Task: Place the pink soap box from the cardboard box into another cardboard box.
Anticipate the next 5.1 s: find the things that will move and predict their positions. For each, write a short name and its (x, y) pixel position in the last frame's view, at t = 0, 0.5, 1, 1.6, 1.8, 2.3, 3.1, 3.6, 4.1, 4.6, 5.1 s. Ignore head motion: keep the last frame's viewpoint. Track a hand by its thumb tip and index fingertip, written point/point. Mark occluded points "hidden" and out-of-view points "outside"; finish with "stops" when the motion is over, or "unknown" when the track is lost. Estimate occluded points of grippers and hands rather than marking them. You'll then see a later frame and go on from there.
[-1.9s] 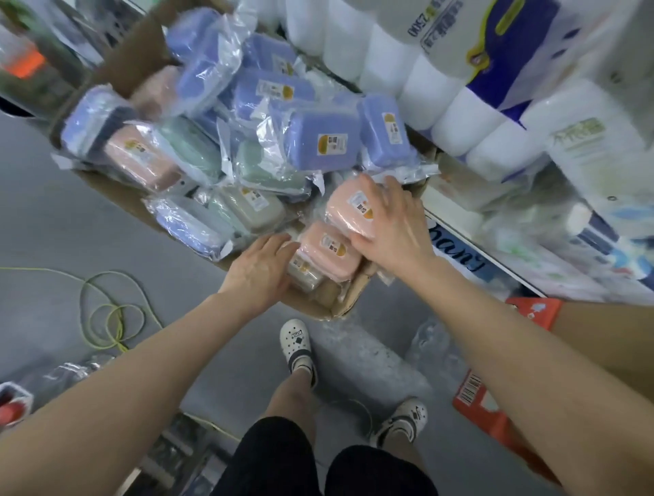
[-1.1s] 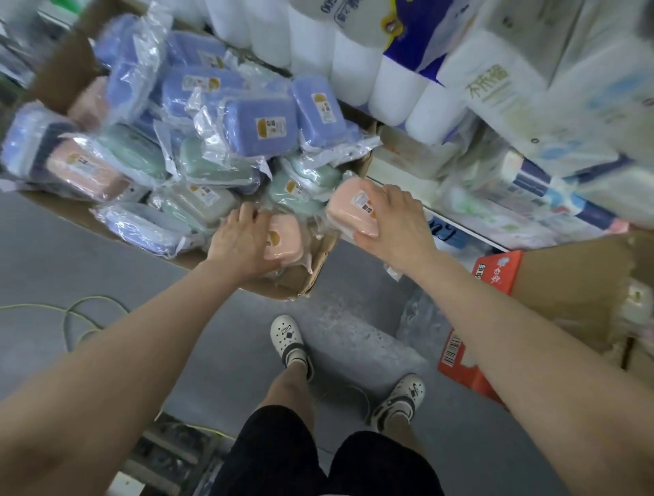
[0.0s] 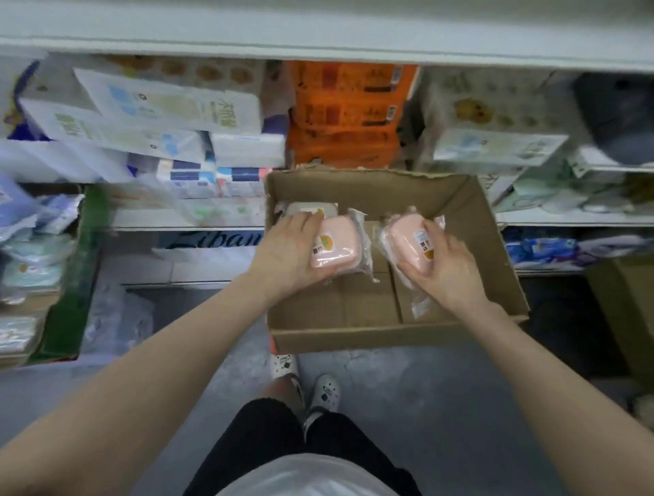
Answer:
pink soap box: (411, 242) (417, 268) stops
pink soap box: (331, 243) (357, 263) (363, 268) (405, 247) (419, 225) (412, 225) (419, 224) stops
left hand: (344, 268)/(318, 218) (364, 280)/(351, 237) (373, 285)/(354, 247) (383, 252)/(371, 208) (347, 238)/(334, 201) (343, 240)/(331, 206) (135, 292)/(107, 258) outside outside outside outside
right hand: (400, 261)/(428, 226) (419, 285)/(417, 244) (426, 271)/(405, 240) (420, 266)/(414, 225) (435, 242)/(423, 208) (429, 235)/(421, 207) (217, 219)/(186, 178) outside outside outside outside

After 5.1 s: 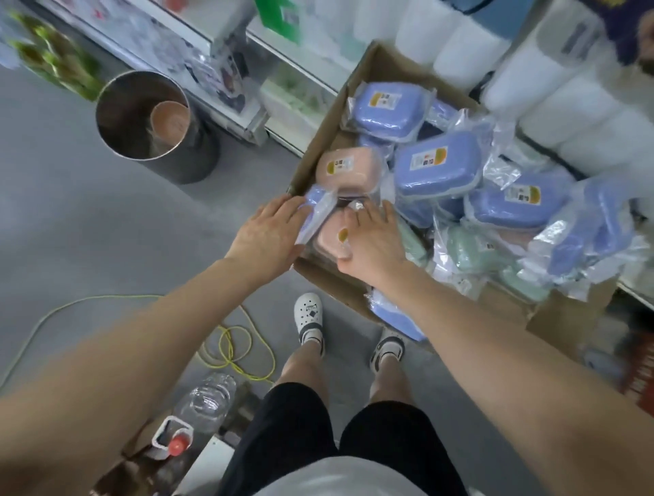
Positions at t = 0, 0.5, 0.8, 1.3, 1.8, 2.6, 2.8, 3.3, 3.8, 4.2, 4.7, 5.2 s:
pink soap box: (338, 234) (423, 229) (420, 225) (516, 211) outside outside outside outside outside outside outside outside
pink soap box: (347, 170) (362, 169) (362, 170) (413, 144) outside outside outside outside outside outside outside outside
left hand: (297, 250)/(302, 210) (362, 188)/(357, 143) (363, 192)/(361, 146) (393, 185)/(412, 104) (646, 307)/outside outside outside outside outside outside outside outside
right hand: (339, 258)/(350, 205) (410, 251)/(448, 206) (408, 250)/(440, 212) (476, 234)/(548, 183) outside outside outside outside outside outside outside outside

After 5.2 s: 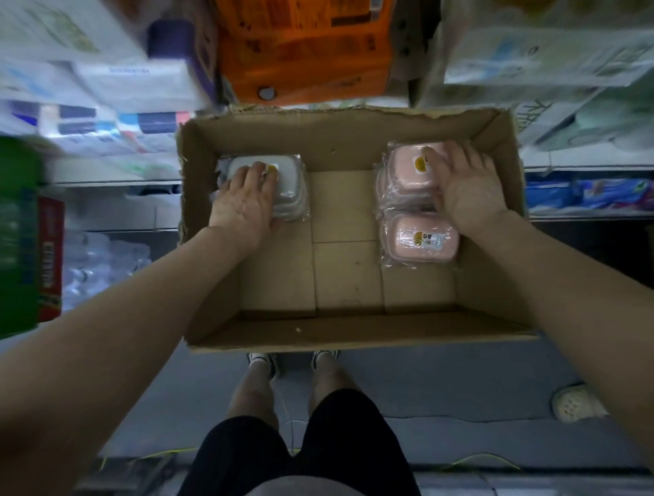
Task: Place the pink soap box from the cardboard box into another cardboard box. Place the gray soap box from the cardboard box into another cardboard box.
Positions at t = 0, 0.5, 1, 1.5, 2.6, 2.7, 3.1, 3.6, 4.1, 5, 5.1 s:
gray soap box: outside outside outside outside outside outside outside outside outside (411, 306) (427, 292)
gray soap box: outside outside outside outside outside outside outside outside outside (236, 253) (262, 243)
left hand: (282, 215)/(272, 162) (227, 208)/(221, 155) outside outside outside outside outside outside outside (226, 289)/(250, 217) (248, 274)/(281, 208)
right hand: (438, 197)/(432, 150) (361, 174)/(363, 109) (27, 245)/outside outside outside outside outside outside outside (384, 340)/(459, 311) (400, 325)/(475, 291)

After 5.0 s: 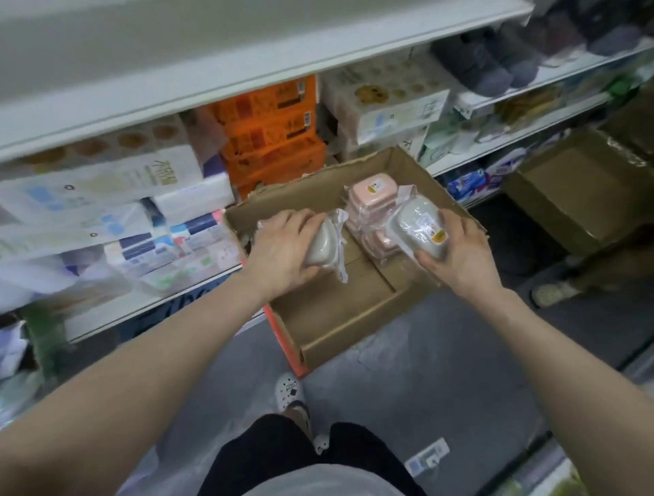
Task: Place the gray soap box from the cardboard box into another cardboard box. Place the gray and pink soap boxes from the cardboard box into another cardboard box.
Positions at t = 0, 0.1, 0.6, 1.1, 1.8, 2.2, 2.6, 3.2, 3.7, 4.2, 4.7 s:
gray soap box: (420, 228) (422, 221) (378, 222) (325, 276) (336, 268) (328, 269) (315, 271) hidden hidden hidden hidden
gray soap box: (317, 242) (324, 236) (334, 269) (328, 295) (332, 282) (329, 291) (322, 307) (314, 280) (306, 281) (306, 281) hidden
left hand: (318, 270)/(319, 215) (322, 261)/(328, 210) (342, 285)/(331, 241) (340, 317)/(317, 275) (345, 294)/(307, 254) (327, 302)/(307, 260) (275, 299)/(252, 269) (279, 298)/(253, 268) (288, 294)/(253, 262) (144, 397)/(101, 371) outside
right hand: (418, 257)/(442, 216) (420, 248)/(442, 208) (395, 242)/(380, 202) (344, 286)/(320, 267) (358, 286)/(329, 260) (349, 272)/(344, 270) (338, 304)/(308, 303) (339, 283)/(314, 271) (319, 267)/(298, 247) (193, 303)/(159, 278) (18, 464)/outside

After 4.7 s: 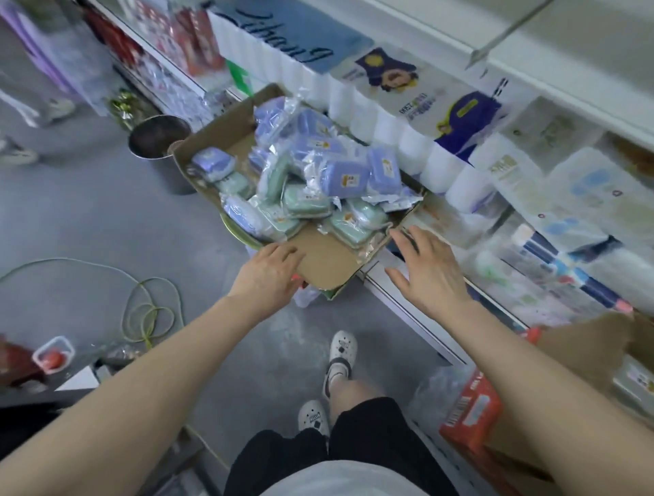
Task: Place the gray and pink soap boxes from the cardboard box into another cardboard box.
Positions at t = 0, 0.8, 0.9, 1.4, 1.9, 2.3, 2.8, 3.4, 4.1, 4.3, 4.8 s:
blue soap box: (344, 177) (335, 198) (335, 220) (324, 259) stops
blue soap box: (317, 149) (315, 131) (320, 139) (300, 181) (271, 193) (279, 196) stops
pink soap box: hidden hidden (323, 168) (323, 168) (302, 188) (338, 171) (355, 187) (342, 185) (582, 306) outside outside
gray soap box: hidden hidden hidden (334, 153) (334, 153) (334, 153) (336, 167) (295, 160) (476, 228) (612, 343) outside
left hand: (294, 282)/(296, 260) (296, 166)/(304, 138) (309, 168)/(317, 138) (278, 199)/(302, 171) (254, 212)/(269, 177) (311, 170)/(314, 149) (334, 180)/(349, 148) (278, 176)/(286, 146) (441, 248)/(471, 194) (556, 352)/(598, 296) outside
right hand: (392, 273)/(399, 234) (340, 207)/(345, 181) (347, 228)/(346, 202) (338, 233)/(346, 221) (302, 211)/(312, 185) (341, 200)/(356, 169) (363, 215)/(370, 183) (339, 217)/(366, 189) (544, 319)/(634, 318) outside outside

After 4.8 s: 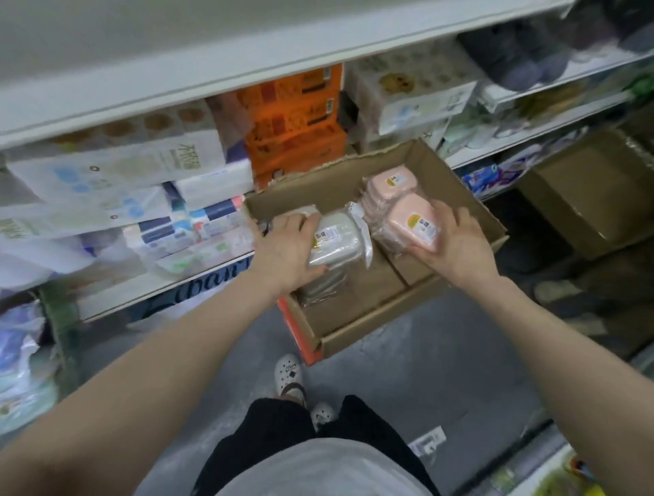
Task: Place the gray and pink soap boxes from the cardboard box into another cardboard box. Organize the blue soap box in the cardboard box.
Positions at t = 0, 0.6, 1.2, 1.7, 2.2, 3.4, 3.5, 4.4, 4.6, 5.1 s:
pink soap box: (414, 223) (418, 210) (420, 215) (427, 240) hidden hidden hidden hidden hidden hidden
gray soap box: (333, 240) (325, 252) (328, 258) (332, 265) hidden hidden hidden hidden hidden hidden
left hand: (327, 267)/(315, 211) (315, 279)/(324, 236) (322, 277)/(323, 243) (285, 289)/(265, 261) outside outside outside outside outside outside
right hand: (410, 251)/(437, 205) (426, 228)/(413, 194) (417, 226)/(405, 200) (326, 233)/(307, 206) (62, 408)/(19, 380) outside outside outside outside outside

